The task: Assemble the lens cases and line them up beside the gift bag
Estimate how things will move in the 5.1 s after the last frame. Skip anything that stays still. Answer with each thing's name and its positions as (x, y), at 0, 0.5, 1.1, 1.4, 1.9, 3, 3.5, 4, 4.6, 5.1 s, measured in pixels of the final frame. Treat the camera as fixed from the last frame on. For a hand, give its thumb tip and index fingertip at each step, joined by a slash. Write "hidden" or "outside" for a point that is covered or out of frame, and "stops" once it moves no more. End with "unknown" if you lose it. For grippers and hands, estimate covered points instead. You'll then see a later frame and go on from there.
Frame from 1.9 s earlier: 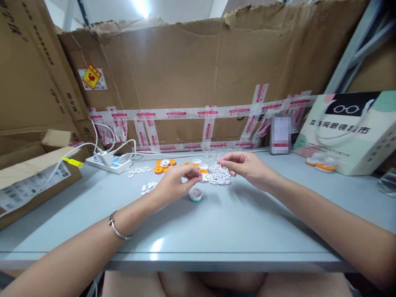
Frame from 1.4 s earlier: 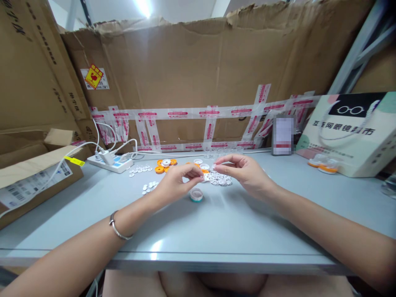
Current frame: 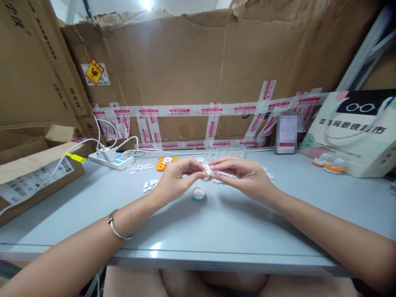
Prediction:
teal and white lens case lid: (198, 194) (198, 194) (198, 194) (198, 194) (198, 192) (199, 193) (199, 192) (196, 191) (200, 169) (197, 165)
white lens holder stem: (207, 172) (207, 171) (208, 173) (206, 170) (201, 180) (198, 185) (199, 188) (198, 186) (202, 161) (200, 157)
small white lens basket: (209, 171) (210, 170) (210, 173) (207, 169) (202, 180) hidden hidden hidden hidden hidden
clear plastic lens case cup: hidden hidden hidden hidden hidden hidden hidden (208, 146) (203, 148) (199, 153)
left hand: (208, 175)/(205, 173) (209, 175)/(204, 173) (209, 176)/(205, 174) (208, 174)/(205, 172) (204, 202)/(197, 192) (206, 205)/(201, 194) (203, 200)/(197, 193) (202, 200)/(196, 191) (206, 176)/(205, 162) (204, 170)/(198, 161)
right hand: (216, 178)/(211, 172) (219, 175)/(209, 174) (219, 179)/(209, 180) (217, 173)/(205, 169) (204, 184)/(200, 183) (202, 190)/(198, 191) (224, 149)/(222, 150) (204, 149)/(204, 145) (207, 147)/(202, 137) (202, 156)/(199, 148)

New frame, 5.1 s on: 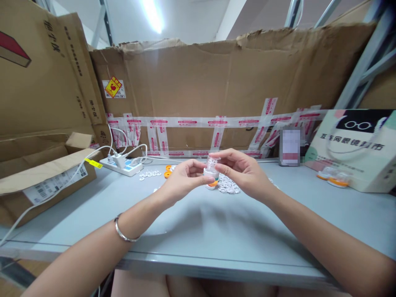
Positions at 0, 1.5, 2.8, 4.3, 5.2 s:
teal and white lens case lid: (210, 174) (211, 176) (212, 176) (314, 177) (214, 174)
white lens holder stem: (211, 167) (210, 166) (214, 169) hidden (225, 168)
clear plastic lens case cup: (212, 163) (211, 165) (215, 167) (320, 168) (227, 166)
left hand: (216, 179)/(209, 171) (211, 174)/(209, 169) (218, 187)/(203, 169) (221, 194)/(219, 186) (225, 183)/(216, 174)
right hand: (215, 167)/(210, 159) (219, 163)/(211, 158) (212, 170)/(216, 160) (310, 172)/(321, 168) (229, 175)/(230, 161)

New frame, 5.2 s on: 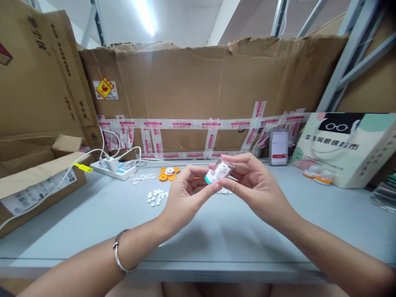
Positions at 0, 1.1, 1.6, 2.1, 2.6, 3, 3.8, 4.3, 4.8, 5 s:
teal and white lens case lid: (210, 177) (206, 179) (207, 180) (300, 172) hidden hidden (307, 176) stops
white lens holder stem: (220, 171) (212, 174) (214, 175) hidden hidden hidden hidden hidden hidden hidden
clear plastic lens case cup: (222, 169) (213, 173) (215, 173) (303, 167) (303, 167) (306, 167) (308, 170) stops
white round disc: (170, 170) (170, 170) (170, 170) (170, 170) (170, 170) (170, 170) (170, 170) (173, 171) (211, 205) (210, 210)
white plastic gear: hidden hidden hidden hidden hidden (137, 180) (208, 209) (208, 209) hidden hidden
left hand: (221, 185)/(212, 176) (215, 184)/(203, 182) (219, 191)/(205, 177) (214, 185)/(211, 177) (143, 159)/(142, 159) (135, 183)/(135, 182) (193, 184)/(193, 186) (176, 171)/(173, 166) (212, 213)/(215, 198) (203, 200)/(205, 185)
right hand: (224, 177)/(225, 163) (217, 172)/(220, 173) (210, 177)/(218, 169) (293, 172)/(297, 166) (297, 169)/(301, 169) (298, 164)/(299, 159) (224, 163)/(218, 161) (218, 170)/(213, 169) (221, 169)/(217, 169) (220, 171)/(216, 172)

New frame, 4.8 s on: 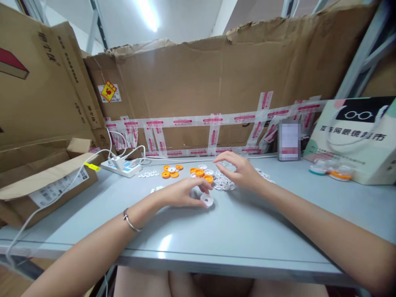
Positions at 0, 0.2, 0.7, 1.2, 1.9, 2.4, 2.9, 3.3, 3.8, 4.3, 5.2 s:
white round disc: (207, 200) (207, 205) (207, 207) (204, 204) (204, 204) (201, 197) (200, 199) (201, 198) (199, 196) stops
small white gear: hidden hidden hidden (146, 178) (142, 180) (200, 188) (199, 192) stops
left hand: (208, 208)/(212, 194) (199, 196)/(203, 181) (138, 184)/(139, 185) (142, 188)/(144, 188) (138, 184)/(140, 185) (196, 192)/(196, 195) (198, 195)/(198, 198) (198, 196)/(199, 199) (195, 197)/(198, 196) stops
right hand: (219, 165)/(215, 165) (217, 167)/(214, 168) (210, 219)/(208, 205) (205, 213)/(205, 204) (207, 212)/(204, 202) (199, 203)/(200, 198) (200, 204)/(199, 197) (200, 203)/(197, 197) (201, 198)/(198, 194) stops

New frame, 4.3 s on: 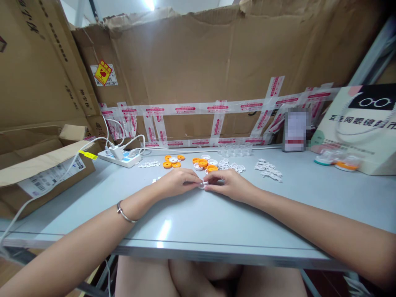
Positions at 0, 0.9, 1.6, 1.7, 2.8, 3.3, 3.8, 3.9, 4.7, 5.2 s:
tiny white round gear: hidden hidden hidden hidden hidden hidden (173, 181) (174, 179) (175, 181) (192, 182)
left hand: (199, 186)/(204, 187) (199, 185)/(203, 187) (199, 188)/(204, 191) (198, 187)/(204, 191) (191, 173)/(195, 173) (168, 164)/(168, 163) (173, 183)/(171, 180) (173, 183)/(172, 180) (174, 183)/(175, 181) (188, 182)/(193, 183)

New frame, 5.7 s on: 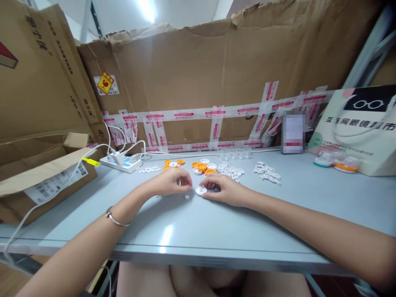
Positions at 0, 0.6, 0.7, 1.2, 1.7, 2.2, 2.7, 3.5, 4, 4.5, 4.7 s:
tiny white round gear: (187, 196) (199, 188) (200, 189) (199, 189) (199, 190) (197, 192) (198, 192) hidden hidden hidden hidden
left hand: (190, 190)/(192, 190) (198, 189)/(200, 189) (200, 190)/(200, 190) (199, 189)/(197, 191) (201, 193)/(194, 182) (180, 185)/(179, 181) (175, 185)/(177, 189) (200, 198)/(198, 187) (203, 197)/(200, 190) stops
right hand: (203, 196)/(199, 189) (202, 196)/(198, 189) (202, 196)/(198, 189) (202, 197)/(198, 189) (201, 197)/(198, 190) (200, 199)/(199, 191) (203, 177)/(203, 174) (206, 190)/(202, 193) (205, 190)/(204, 196) stops

